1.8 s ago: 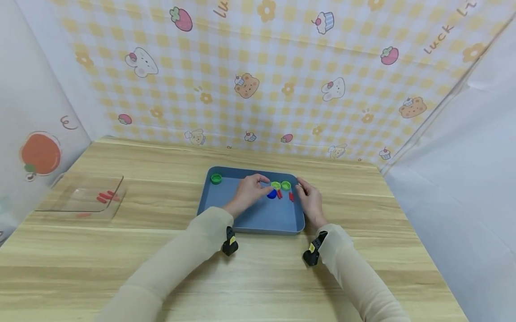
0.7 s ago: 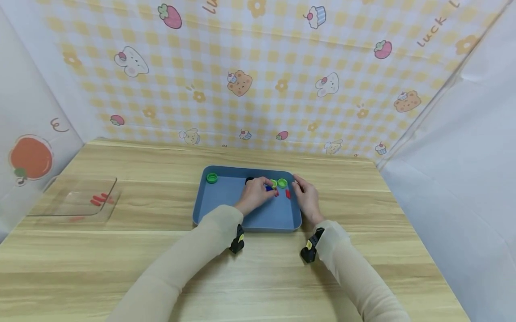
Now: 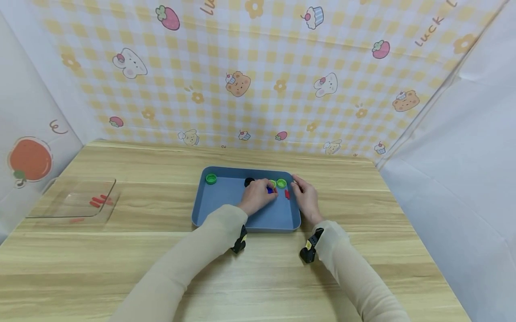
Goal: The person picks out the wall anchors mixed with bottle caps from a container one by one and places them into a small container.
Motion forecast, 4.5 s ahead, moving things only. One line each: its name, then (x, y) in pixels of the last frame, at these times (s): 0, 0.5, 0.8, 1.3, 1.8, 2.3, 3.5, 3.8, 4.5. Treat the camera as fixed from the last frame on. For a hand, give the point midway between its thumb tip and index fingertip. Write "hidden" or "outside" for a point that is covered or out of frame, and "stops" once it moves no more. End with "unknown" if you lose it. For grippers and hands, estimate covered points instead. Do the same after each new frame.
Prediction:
red wall anchor: (274, 191) (274, 191) (273, 191) (273, 192) (273, 191) (271, 189) (263, 186) (261, 185) (255, 183)
left hand: (273, 192) (272, 193) (273, 194) (272, 195) (272, 195) (270, 193) (262, 188) (260, 187) (254, 185)

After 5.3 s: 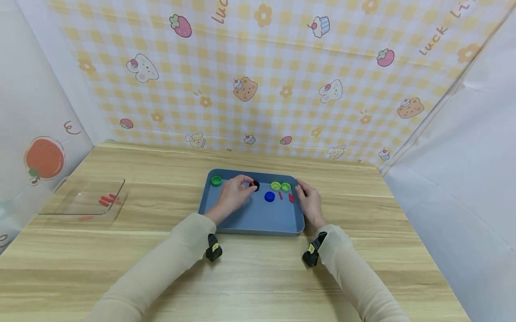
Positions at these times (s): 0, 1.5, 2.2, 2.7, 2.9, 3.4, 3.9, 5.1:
red wall anchor: (253, 184) (233, 177) (217, 171) (205, 170) (198, 169) (181, 168) (163, 169) (119, 166)
left hand: (252, 185) (231, 177) (216, 172) (203, 170) (196, 170) (179, 169) (159, 169) (113, 166)

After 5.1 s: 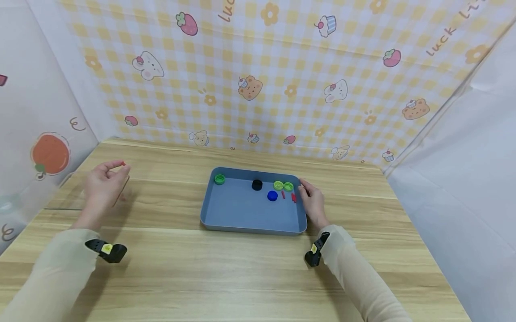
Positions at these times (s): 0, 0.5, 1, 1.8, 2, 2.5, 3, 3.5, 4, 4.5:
red wall anchor: (124, 164) (106, 167) (102, 172) (99, 174) (99, 174) (106, 201) stops
left hand: (118, 163) (100, 167) (95, 171) (92, 175) (93, 176) (105, 170) (171, 164) (223, 171) (239, 177) (256, 182)

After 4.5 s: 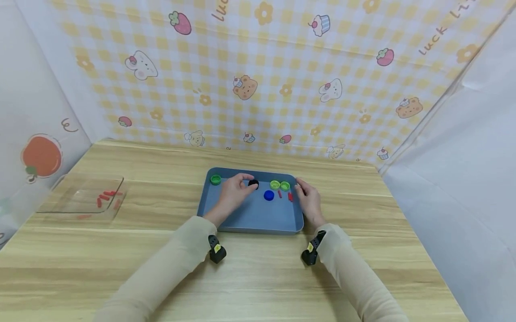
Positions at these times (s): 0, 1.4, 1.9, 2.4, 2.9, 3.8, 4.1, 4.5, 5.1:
red wall anchor: (280, 194) (280, 194) (280, 194) (280, 194) (280, 192) (279, 191) (279, 191) (278, 188) (277, 183)
left hand: (252, 182) (276, 187) (279, 188) (280, 191) (280, 193) (279, 195) (279, 195) (278, 191) (276, 185)

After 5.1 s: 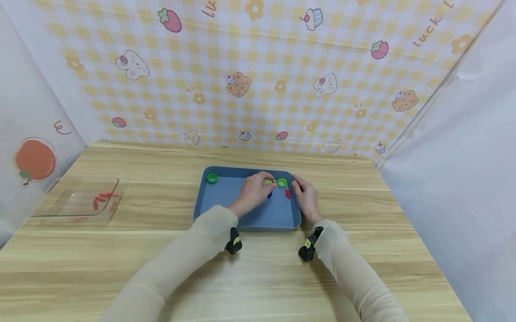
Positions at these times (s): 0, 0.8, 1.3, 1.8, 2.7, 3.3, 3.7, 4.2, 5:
red wall anchor: (273, 181) (255, 175) (239, 172) (224, 169) (195, 167) (174, 167) (160, 166) (131, 165) (99, 171)
left hand: (272, 182) (254, 175) (238, 173) (223, 171) (192, 168) (172, 167) (156, 166) (127, 167) (94, 171)

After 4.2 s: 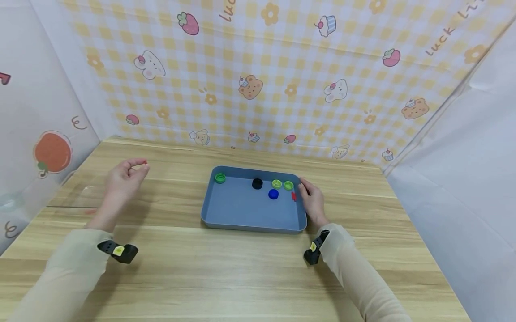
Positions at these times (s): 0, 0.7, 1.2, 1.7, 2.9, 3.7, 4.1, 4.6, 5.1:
red wall anchor: (145, 162) (114, 166) (104, 170) (109, 196) stops
left hand: (141, 163) (109, 166) (97, 170) (102, 170) (276, 183) (290, 189) (292, 191) stops

